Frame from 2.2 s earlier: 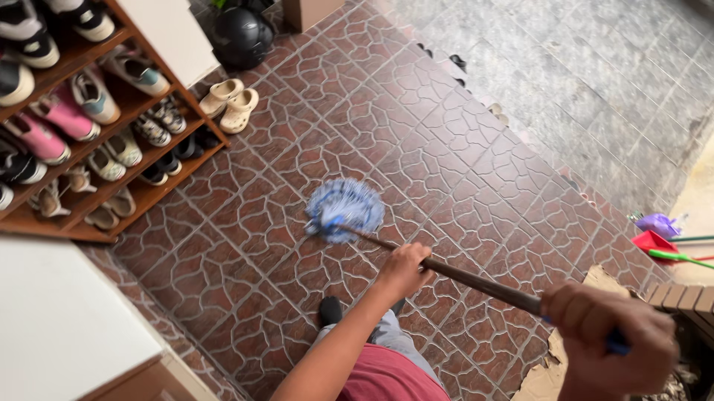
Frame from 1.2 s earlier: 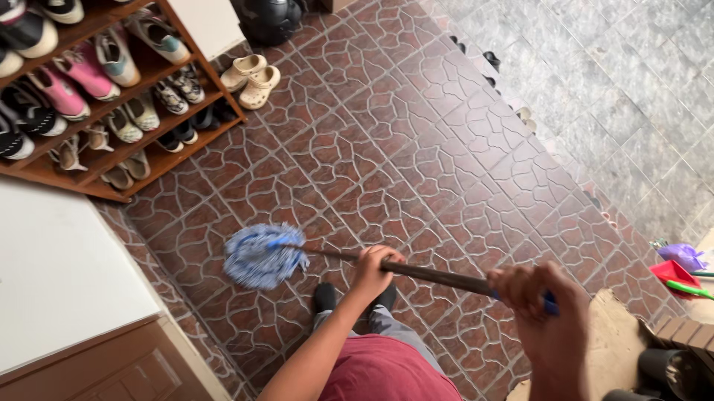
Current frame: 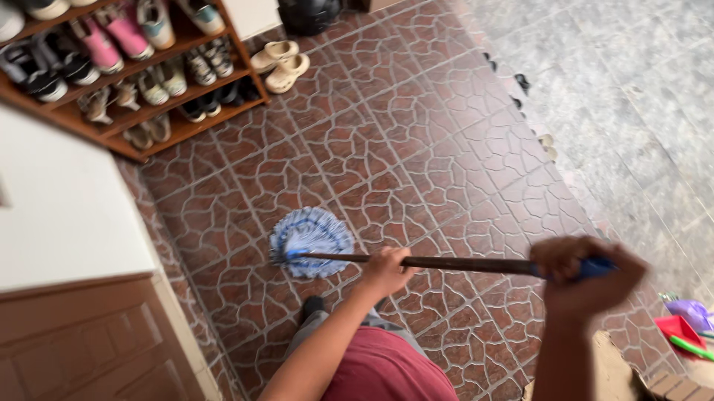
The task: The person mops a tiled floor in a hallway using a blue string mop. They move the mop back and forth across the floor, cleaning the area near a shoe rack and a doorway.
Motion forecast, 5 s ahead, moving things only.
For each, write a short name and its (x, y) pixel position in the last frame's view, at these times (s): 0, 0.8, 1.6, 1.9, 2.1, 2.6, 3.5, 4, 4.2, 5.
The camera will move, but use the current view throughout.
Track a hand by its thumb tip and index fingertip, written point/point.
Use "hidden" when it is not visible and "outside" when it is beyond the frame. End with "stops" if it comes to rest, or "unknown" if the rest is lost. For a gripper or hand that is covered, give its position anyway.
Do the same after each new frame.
blue string mop: (311, 246) (204, 274) (357, 179) (305, 240) (263, 273) (265, 284) (443, 166) (277, 215) (215, 232) (259, 131)
left hand: (419, 268)/(406, 266) (342, 264)/(346, 268) (430, 236)/(422, 236) (404, 256)/(391, 259) (351, 261)/(339, 274) (372, 260)/(370, 258) (486, 239)/(475, 236) (377, 243)/(368, 244) (323, 236)/(309, 244) (355, 203)/(357, 204)
right hand: (624, 248)/(575, 272) (446, 274)/(443, 314) (555, 300)/(537, 320) (548, 238)/(541, 267) (437, 241)/(439, 259) (480, 252)/(475, 279) (597, 310)/(587, 321) (506, 220)/(489, 246) (401, 199)/(400, 215) (386, 234)/(372, 267)

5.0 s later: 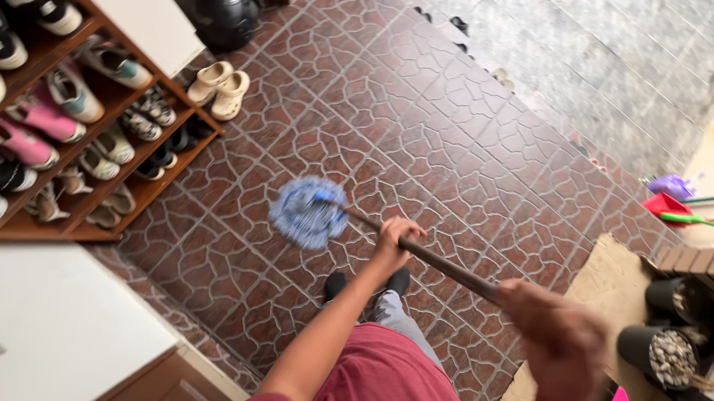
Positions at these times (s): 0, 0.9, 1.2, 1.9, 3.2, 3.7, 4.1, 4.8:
blue string mop: (314, 209) (318, 197) (253, 274) (298, 267) (377, 255) (279, 298) (364, 252) (503, 176)
left hand: (415, 234)/(418, 235) (425, 245)/(409, 245) (365, 270)/(355, 273) (424, 270)/(428, 269) (462, 281)/(450, 281) (380, 280)/(381, 277) (474, 264)/(476, 266) (517, 247)/(504, 243)
right hand: (562, 316)/(544, 343) (632, 293)/(586, 307) (501, 228)/(476, 247) (604, 293)/(596, 333) (701, 316)/(642, 343) (499, 248)/(495, 274) (669, 298)/(655, 335) (621, 348)/(604, 351)

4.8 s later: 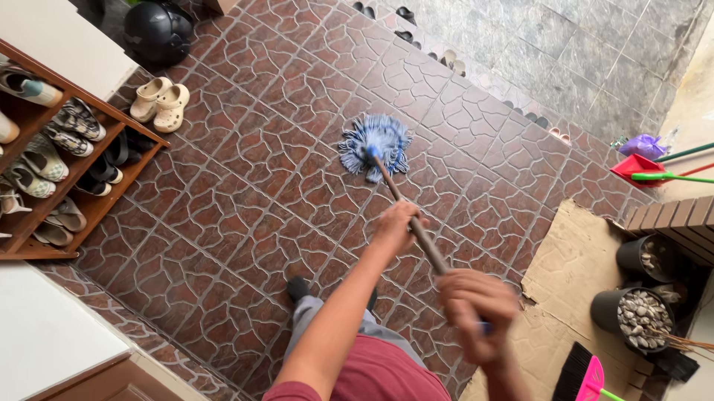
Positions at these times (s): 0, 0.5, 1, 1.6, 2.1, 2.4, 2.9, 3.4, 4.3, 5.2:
blue string mop: (374, 150) (315, 243) (185, 359) (206, 267) (322, 167) (313, 181) (268, 262) (253, 285) (381, 172) (221, 374)
left hand: (427, 222)/(415, 219) (417, 258)/(410, 253) (305, 306)/(300, 308) (346, 281)/(346, 285) (363, 234)/(356, 228) (392, 240)/(387, 234) (365, 236)/(358, 240) (350, 239)/(354, 238) (462, 205)/(449, 208) (312, 304)/(305, 315)
right hand: (455, 303)/(449, 309) (600, 246)/(555, 282) (356, 256)/(355, 278) (407, 333)/(387, 377) (284, 306)/(289, 312) (430, 291)/(423, 303) (460, 169)/(459, 196) (424, 207)/(418, 219) (563, 257)/(570, 266) (366, 286)/(372, 306)

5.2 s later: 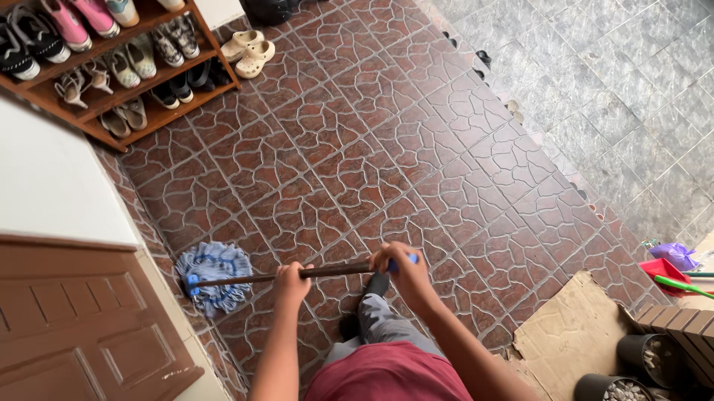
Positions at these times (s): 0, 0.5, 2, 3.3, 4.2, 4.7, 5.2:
blue string mop: (214, 280) (266, 307) (441, 302) (504, 306) (569, 297) (464, 387) outside
left hand: (313, 265)/(301, 273) (373, 274)/(370, 278) (512, 291)/(503, 289) (546, 274)/(543, 279) (622, 279)/(607, 275) (490, 326)/(485, 335) (454, 339)/(453, 341)
right hand: (386, 245)/(385, 266) (477, 290)/(493, 317) outside outside outside (706, 318)/(670, 342) (642, 387)/(650, 397)

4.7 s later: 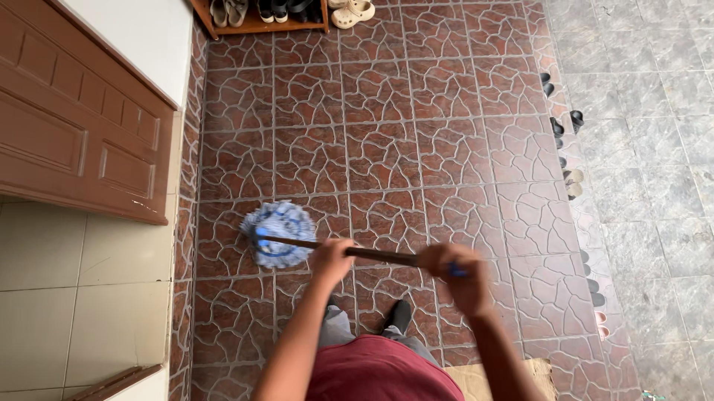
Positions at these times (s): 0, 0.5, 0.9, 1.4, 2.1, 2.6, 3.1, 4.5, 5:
blue string mop: (278, 236) (234, 224) (324, 213) (421, 209) (320, 262) (193, 276) (195, 278) (384, 280) (279, 297)
left hand: (357, 250)/(349, 255) (326, 247)/(324, 250) (415, 236)/(410, 238) (477, 232)/(460, 242) (416, 255)/(403, 254) (292, 254)/(282, 248) (327, 244)/(326, 251) (480, 276)/(468, 269) (391, 275)/(379, 276)
right hand: (474, 254)/(446, 276) (383, 276)/(391, 297) (500, 279)/(515, 308) (545, 273)/(532, 279) (550, 236)/(529, 244) (349, 234)/(342, 244) (366, 242)/(375, 267) (614, 307)/(629, 332) (476, 278)/(487, 301)

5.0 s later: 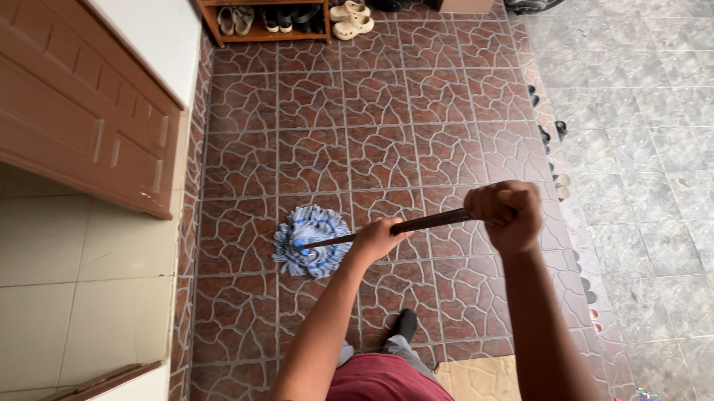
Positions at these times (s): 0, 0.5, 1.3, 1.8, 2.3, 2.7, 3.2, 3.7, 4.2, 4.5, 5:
blue string mop: (311, 243) (206, 236) (418, 198) (504, 210) (394, 242) (281, 237) (266, 224) (449, 209) (486, 218) (415, 241) (283, 249)
left hand: (412, 231)/(398, 235) (296, 245)/(295, 249) (478, 237)/(481, 240) (549, 267)/(536, 265) (484, 270)/(475, 267) (361, 249)/(353, 255) (365, 243)/(369, 245) (507, 254)/(507, 257) (558, 274)/(539, 279) (500, 275)/(491, 278) (349, 267)/(337, 276)
right hand: (507, 194)/(515, 218) (340, 254)/(344, 269) (541, 281)/(535, 298) (665, 330)/(664, 331) (676, 278)/(659, 298) (452, 246)/(433, 261) (439, 246)/(427, 261) (589, 297)/(576, 297) outside/(692, 347) (702, 290)/(677, 317) (420, 281)/(418, 297)

